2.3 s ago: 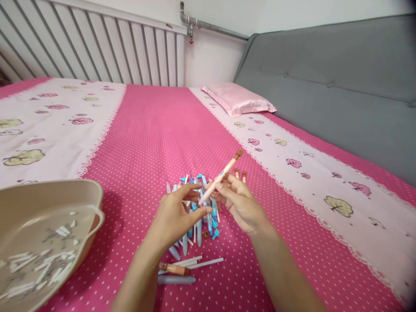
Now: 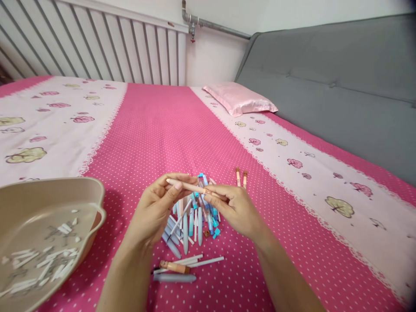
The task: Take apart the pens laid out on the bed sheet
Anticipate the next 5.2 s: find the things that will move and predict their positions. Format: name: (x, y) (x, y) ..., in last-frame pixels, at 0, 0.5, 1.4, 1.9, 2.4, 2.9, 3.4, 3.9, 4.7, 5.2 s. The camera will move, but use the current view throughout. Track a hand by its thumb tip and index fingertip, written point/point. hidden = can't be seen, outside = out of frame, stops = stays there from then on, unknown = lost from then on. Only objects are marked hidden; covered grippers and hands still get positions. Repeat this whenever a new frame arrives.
peach pen with brown top: (192, 187) (171, 189) (180, 188) (189, 221) stops
peach pen with brown top: (245, 181) (245, 181) (245, 181) (244, 189) (222, 181) (191, 180) (190, 190) (187, 193) (191, 187) (183, 187)
left hand: (187, 183)/(190, 177) (160, 172)/(155, 192) (183, 187)/(179, 184) (188, 200)/(181, 199) (207, 208)/(203, 188) (181, 180)/(182, 179) (191, 184)/(195, 178) (184, 179)/(172, 196) (183, 179)/(184, 169) (171, 175)/(167, 189)
right hand: (206, 196)/(200, 201) (214, 193)/(207, 186) (206, 207)/(199, 187) (241, 189)/(244, 190) (221, 182)/(220, 179) (207, 194)/(208, 176) (201, 195)/(197, 211) (203, 197)/(197, 204) (204, 190)/(197, 200) (211, 190)/(202, 182)

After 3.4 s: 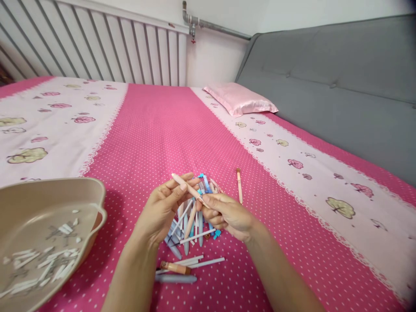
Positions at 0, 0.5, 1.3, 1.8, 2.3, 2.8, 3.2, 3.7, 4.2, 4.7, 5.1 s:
peach pen with brown top: (192, 191) (189, 193) (192, 187) (184, 187) (149, 185) (169, 196) (181, 203) stops
peach pen with brown top: (240, 186) (240, 186) (240, 186) (240, 186) (240, 186) (240, 186) (240, 186) (232, 178) (216, 202) (184, 179) (185, 184)
left hand: (192, 185)/(195, 178) (185, 179)/(173, 197) (183, 179)/(185, 169) (172, 175)/(167, 189) (140, 172)/(133, 190) unknown
right hand: (202, 196)/(197, 212) (203, 197)/(198, 205) (204, 190)/(197, 201) (211, 190)/(203, 183) (225, 187)/(215, 181) (237, 185)/(228, 178) (220, 183)/(219, 178) (230, 183)/(227, 183) (213, 191)/(209, 205) (194, 199)/(193, 186) (199, 196)/(193, 203)

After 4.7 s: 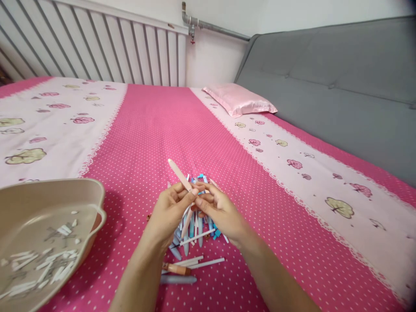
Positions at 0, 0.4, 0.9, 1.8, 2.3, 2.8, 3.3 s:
peach pen with brown top: (184, 179) (185, 185) (187, 187) (193, 188) (188, 188) (145, 176) (180, 191)
left hand: (206, 192)/(204, 186) (182, 177)/(189, 171) (189, 179)/(188, 183) (185, 178)/(186, 183) (174, 174)/(173, 194) (154, 173)/(149, 172) (182, 193)/(190, 189)
right hand: (194, 199)/(193, 186) (199, 196)/(193, 204) (201, 195)/(197, 205) (204, 196)/(198, 188) (206, 196)/(199, 187) (219, 192)/(211, 186) (225, 201)/(219, 201)

